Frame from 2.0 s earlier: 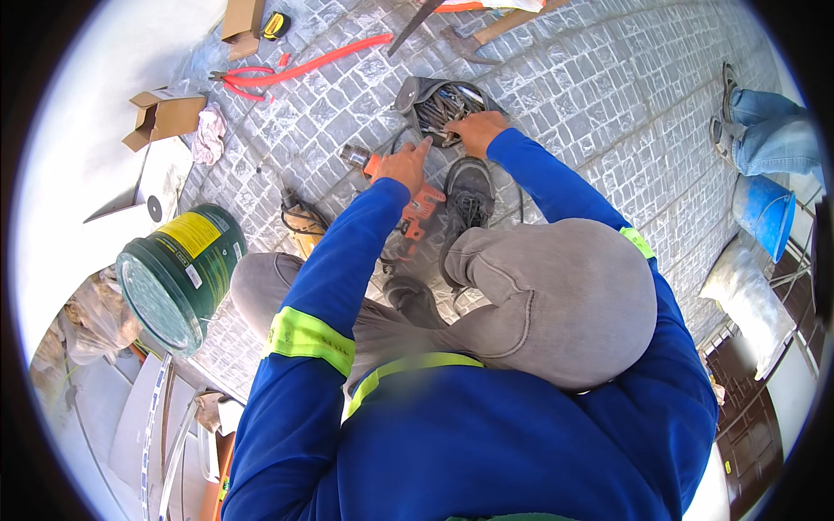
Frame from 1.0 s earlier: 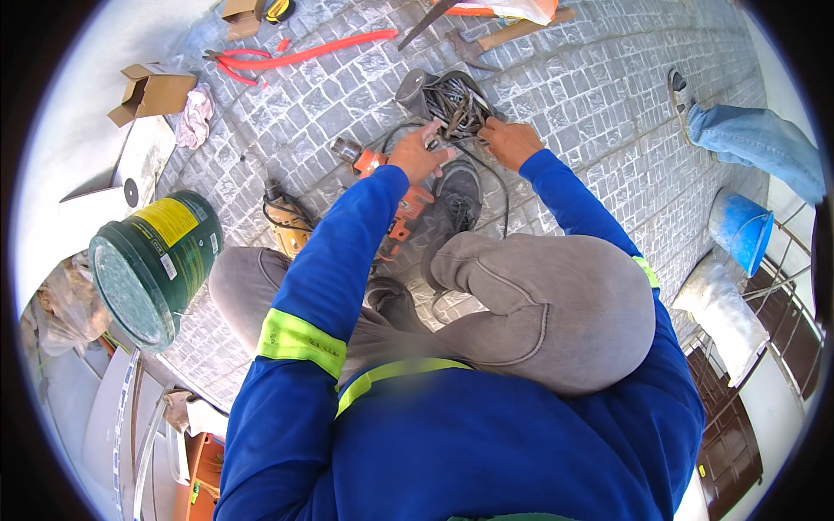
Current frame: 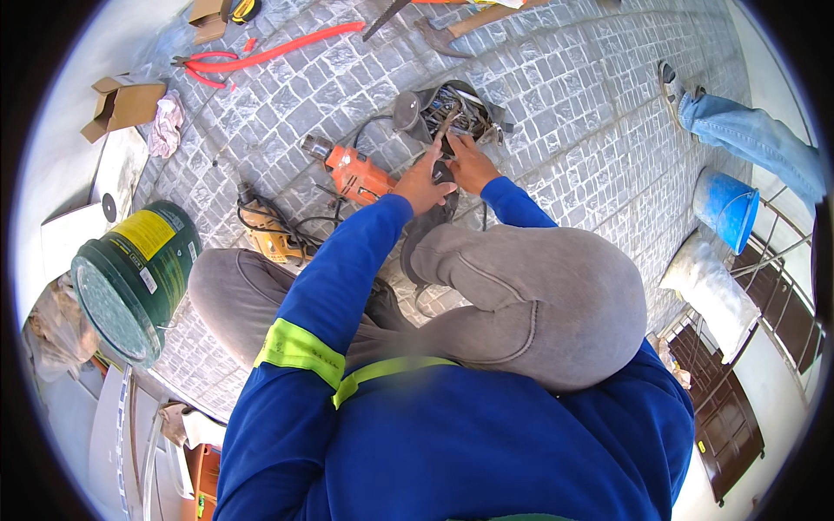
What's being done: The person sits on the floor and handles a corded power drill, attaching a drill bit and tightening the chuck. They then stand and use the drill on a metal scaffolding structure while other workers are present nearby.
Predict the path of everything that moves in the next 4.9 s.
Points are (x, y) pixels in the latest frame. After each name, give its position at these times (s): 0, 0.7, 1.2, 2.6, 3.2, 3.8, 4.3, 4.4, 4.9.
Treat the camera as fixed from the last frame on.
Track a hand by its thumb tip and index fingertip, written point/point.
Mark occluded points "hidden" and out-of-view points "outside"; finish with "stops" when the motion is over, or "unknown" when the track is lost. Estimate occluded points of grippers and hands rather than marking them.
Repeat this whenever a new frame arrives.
left hand: (451, 184)/(436, 141) (428, 178)/(422, 142) (415, 203)/(413, 173) (427, 215)/(424, 188) (435, 220)/(433, 193) (420, 225)/(418, 197) (419, 227)/(415, 201) (418, 227)/(414, 201) (409, 232)/(404, 208)
right hand: (450, 162)/(447, 131) (470, 146)/(455, 137) (496, 129)/(485, 114) (521, 139)/(506, 131) (489, 116)/(473, 102) (484, 118)/(475, 110) (479, 122)/(475, 115) (480, 119)/(475, 113) (467, 98)/(456, 91)

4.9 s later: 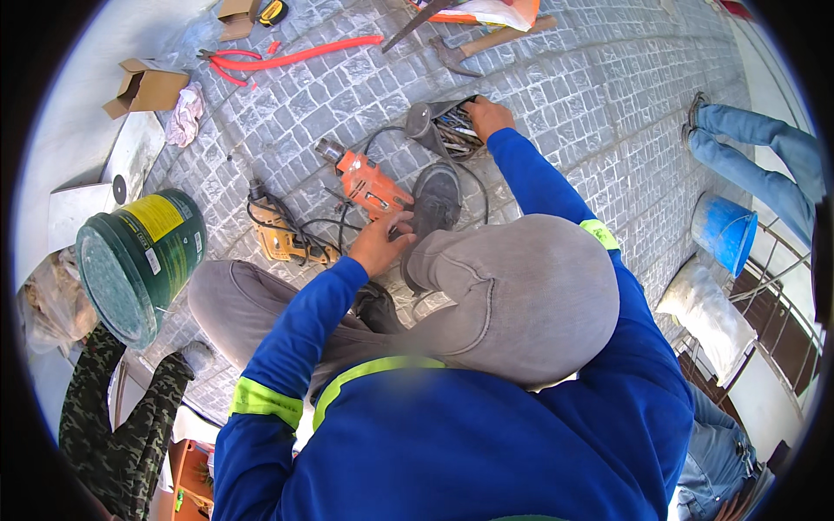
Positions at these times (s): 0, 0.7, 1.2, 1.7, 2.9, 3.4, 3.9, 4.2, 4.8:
dark metal socket drill bit: hidden (398, 226) (395, 223) (386, 198) (377, 188) (350, 187) (323, 186) (308, 185) (301, 178)
left hand: (411, 239)/(408, 217) (413, 234)/(413, 210) (410, 228)/(413, 206) (394, 203)/(402, 190) (387, 197)/(392, 178) (376, 188)/(374, 161) (365, 178)/(353, 168) (327, 182)/(313, 177) (292, 171)/(294, 156)
right hand: (474, 115)/(464, 109) (474, 119)/(469, 113) (476, 117)/(468, 110) (481, 119)/(478, 111) (490, 132)/(485, 121) (480, 151)/(479, 149) unknown

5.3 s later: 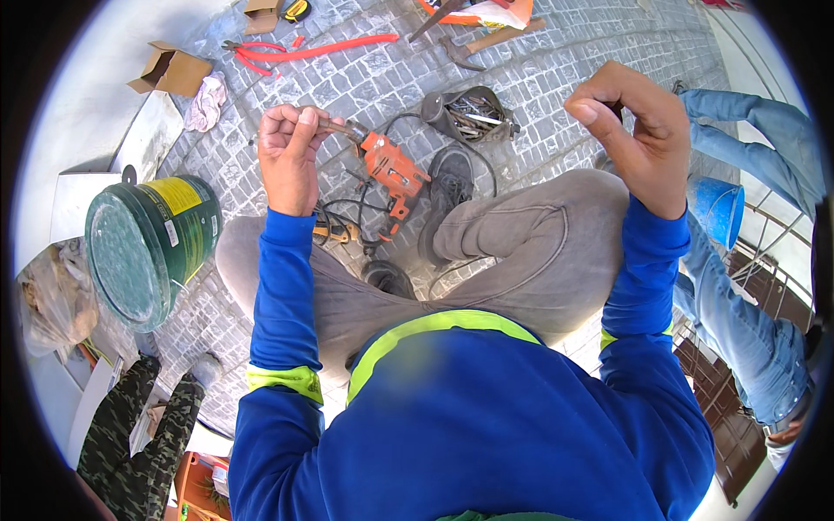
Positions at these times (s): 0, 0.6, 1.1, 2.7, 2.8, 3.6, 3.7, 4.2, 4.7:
orange corded power drill: (390, 163) (390, 163) (390, 163) (390, 163) (390, 163) (390, 163) (390, 163) (389, 161) (391, 180)
dark metal socket drill bit: (331, 125) (335, 155) (336, 157) (349, 169) (348, 167) (420, 158) (418, 165) (428, 185) (497, 133)
left hand: (307, 114)/(300, 115) (315, 139)/(308, 141) (318, 142)/(311, 143) (330, 148)/(321, 151) (330, 148)/(322, 150) (427, 153)/(419, 149) (425, 162)/(417, 158) (400, 148)/(356, 156) (386, 161)/(374, 152)
right hand: (586, 106)/(584, 101) (465, 191)/(463, 188) (461, 183)/(460, 182) (455, 186)/(457, 187) (455, 186)/(457, 188) (425, 169)/(411, 166) (425, 173)/(410, 170) (434, 190)/(421, 185) (490, 140)/(490, 139)

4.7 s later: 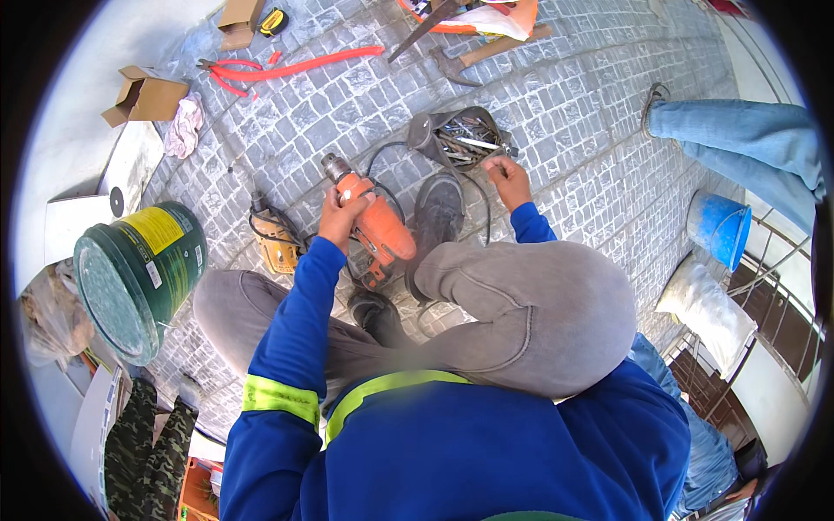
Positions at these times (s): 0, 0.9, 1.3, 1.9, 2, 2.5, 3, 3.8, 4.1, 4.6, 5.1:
orange corded power drill: (373, 218) (276, 309) (307, 380) (295, 407) (286, 410) (281, 421) (272, 419) (247, 443) (265, 432) (269, 433) (271, 429)
dark metal socket drill bit: (493, 156) (532, 88) (387, 310) (324, 267) (334, 261) (315, 262) (309, 267) (299, 279) (299, 288) (296, 313) (304, 307)
left hand: (368, 195)/(357, 182) (267, 274)/(311, 246) (329, 356)/(354, 307) (317, 342)/(345, 282) (304, 341)/(333, 280) (301, 338)/(327, 261) (313, 315)/(324, 269) (307, 337)/(337, 283) (308, 340)/(340, 286) (309, 340)/(337, 289) (311, 341)/(331, 288)
right hand: (484, 164)/(485, 162) (520, 93)/(521, 77) (409, 323)/(352, 308) (323, 254)/(289, 231) (332, 262)/(306, 248) (314, 330)/(309, 288) (318, 328)/(304, 292) (313, 323)/(281, 296) (304, 301)/(267, 286) (306, 308)/(269, 291) (319, 303)/(285, 287)

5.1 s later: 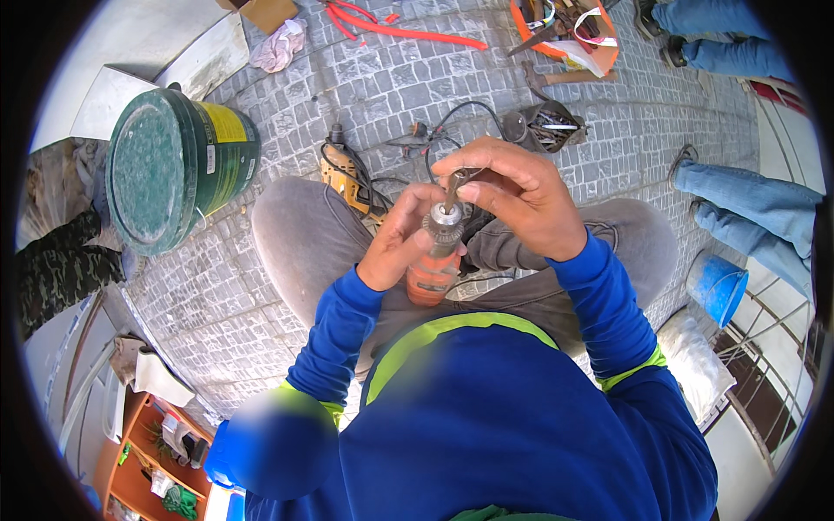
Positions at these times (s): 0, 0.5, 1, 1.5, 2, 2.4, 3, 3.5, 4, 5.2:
orange corded power drill: (434, 266) (435, 267) (433, 265) (433, 264) (431, 268) (391, 256) (395, 262) (408, 292) (398, 297) (399, 258)
dark metal socket drill bit: (452, 189) (452, 191) (446, 180) (446, 174) (439, 174) (321, 160) (359, 161) (400, 213) (386, 234) (364, 149)
metal chuck key: hidden hidden hidden hidden hidden hidden (411, 139) (441, 144) (467, 157) (416, 179)
left hand: (426, 234)/(444, 201) (432, 236)/(443, 199) (438, 230)/(440, 194) (439, 221)/(442, 189) (447, 238)/(449, 194) (361, 204)/(373, 198) (386, 213)/(395, 204) (420, 290)/(427, 244) (414, 308)/(421, 258) (389, 206)/(406, 194)
right hand: (466, 190)/(444, 165) (463, 196)/(441, 174) (451, 218)/(451, 192) (450, 214)/(448, 190) (442, 215)/(443, 188) (389, 121)/(396, 118) (411, 162)/(414, 156) (439, 136)/(431, 118) (449, 185)/(451, 124) (421, 194)/(401, 177)

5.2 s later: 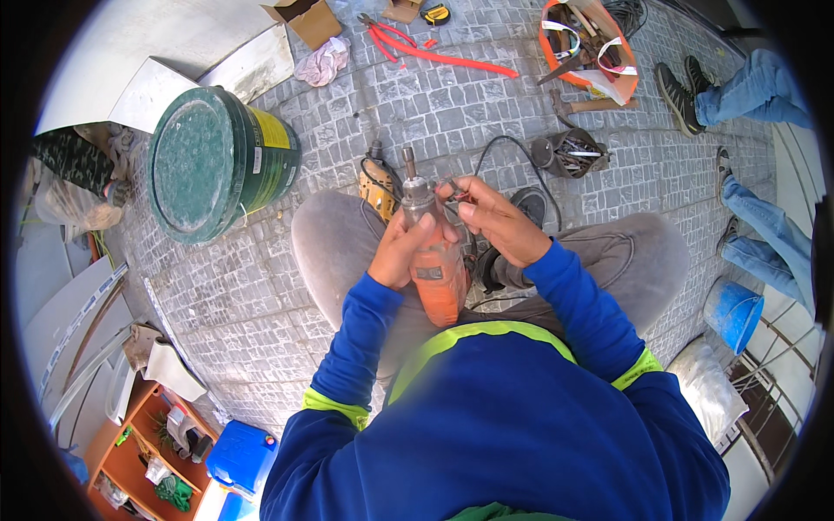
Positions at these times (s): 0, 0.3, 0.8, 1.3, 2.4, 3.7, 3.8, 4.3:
dark metal socket drill bit: (409, 163) (414, 167) (421, 169) (422, 175) (425, 170) (434, 170) (434, 171) (438, 175)
metal chuck key: (455, 193) (468, 184) (455, 194) (460, 204) (472, 198) (466, 194) (467, 195) (464, 208)
left hand: (429, 215)/(444, 207) (433, 220)/(447, 211) (436, 228)/(453, 218) (439, 233)/(457, 222) (442, 209)/(439, 195) (412, 197)/(450, 197) stops
right hand: (458, 207)/(441, 191) (467, 195)/(457, 179) (468, 205)/(460, 192) (467, 212)/(459, 190) (474, 201)/(480, 206) (466, 201)/(469, 191) (468, 202)/(471, 193) (472, 216)/(469, 199)

